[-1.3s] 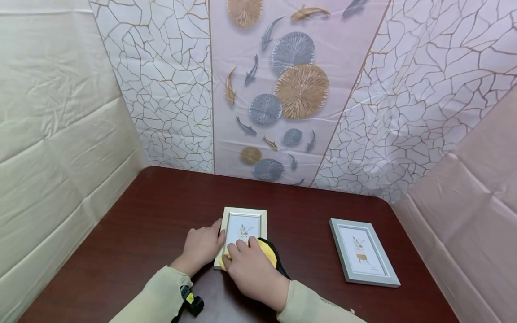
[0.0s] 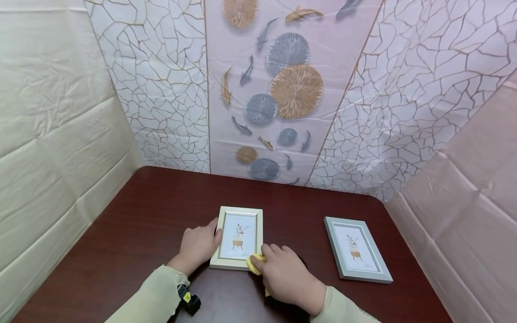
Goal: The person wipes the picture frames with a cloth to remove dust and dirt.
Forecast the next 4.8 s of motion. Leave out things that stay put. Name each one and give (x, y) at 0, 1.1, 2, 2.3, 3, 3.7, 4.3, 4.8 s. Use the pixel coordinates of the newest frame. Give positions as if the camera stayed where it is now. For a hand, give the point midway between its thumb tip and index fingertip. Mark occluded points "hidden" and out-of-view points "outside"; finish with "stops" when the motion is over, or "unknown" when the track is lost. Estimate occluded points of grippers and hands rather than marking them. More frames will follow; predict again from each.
yellow cloth with black trim: (271, 276) (237, 305) (249, 303) (259, 305) (243, 307) (237, 296) (232, 296) (231, 298)
left hand: (226, 223) (226, 223) (256, 258) (270, 284) (252, 302) (258, 287) (253, 290) (249, 286)
right hand: (262, 263) (236, 283) (268, 229) stops

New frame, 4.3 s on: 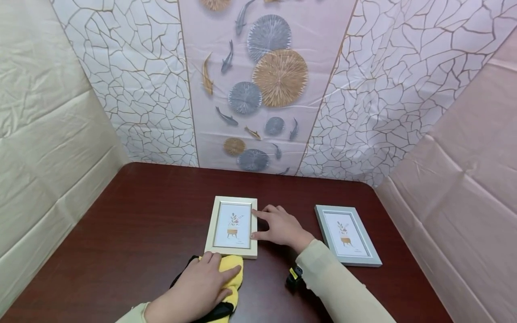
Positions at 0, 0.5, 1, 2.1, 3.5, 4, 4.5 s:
yellow cloth with black trim: (222, 288) (222, 290) (204, 267) (195, 251) (202, 228) (191, 254) (183, 275)
left hand: (243, 280) (239, 277) (218, 249) (214, 229) (218, 212) (214, 235) (209, 254)

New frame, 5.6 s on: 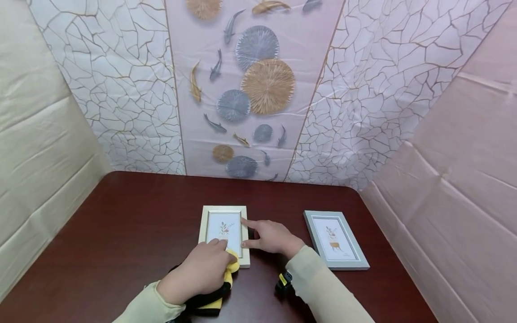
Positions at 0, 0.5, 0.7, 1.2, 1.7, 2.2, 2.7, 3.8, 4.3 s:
yellow cloth with black trim: (212, 287) (199, 289) (187, 292) (176, 293) (172, 296) (177, 276) (187, 252) (190, 232) (187, 225)
left hand: (233, 267) (221, 268) (213, 268) (202, 267) (198, 266) (202, 245) (205, 229) (208, 212) (212, 209)

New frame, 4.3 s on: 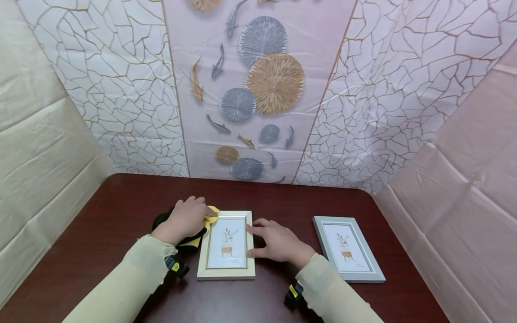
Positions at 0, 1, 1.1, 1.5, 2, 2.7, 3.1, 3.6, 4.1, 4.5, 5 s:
yellow cloth with black trim: (189, 231) (213, 224) (211, 222) (192, 224) (183, 225) (205, 222) (196, 226) (183, 251) (175, 285) (159, 307) (141, 307)
cream picture frame: (227, 243) (227, 243) (227, 243) (227, 243) (227, 243) (227, 243) (227, 243) (228, 244) (215, 240) (181, 230) (141, 219)
left hand: (216, 215) (241, 219) (240, 219) (222, 217) (212, 216) (233, 217) (224, 220) (205, 227) (199, 246) (183, 264) (164, 269)
right hand: (250, 237) (250, 237) (251, 237) (251, 237) (251, 236) (251, 237) (251, 237) (251, 237) (239, 234) (206, 225) (170, 213)

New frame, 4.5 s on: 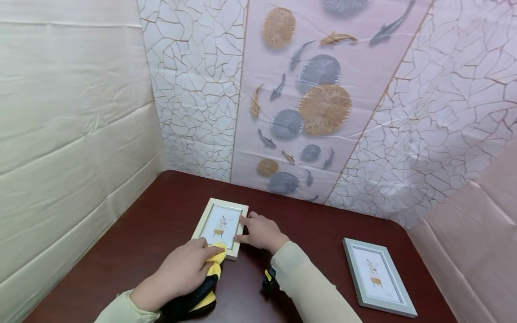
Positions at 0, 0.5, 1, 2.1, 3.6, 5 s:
yellow cloth with black trim: (200, 290) (185, 286) (197, 291) (228, 289) (239, 288) (244, 276)
cream picture frame: (221, 227) (189, 212) stops
pale blue-grey picture frame: (377, 275) (377, 275) (377, 275) (369, 274) (282, 246) (283, 247)
left hand: (223, 257) (207, 258) (222, 263) (252, 264) (262, 265) (265, 254)
right hand: (242, 227) (212, 211) (237, 215) (388, 278) (302, 250) (302, 252)

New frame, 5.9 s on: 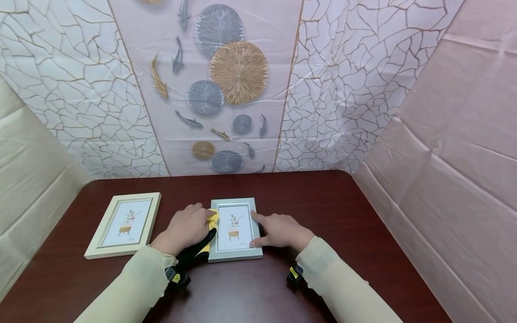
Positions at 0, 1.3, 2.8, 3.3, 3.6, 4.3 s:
yellow cloth with black trim: (199, 242) (198, 257) (195, 260) (200, 235) (196, 227) (194, 214)
left hand: (216, 218) (216, 230) (215, 232) (215, 215) (214, 209) (219, 200)

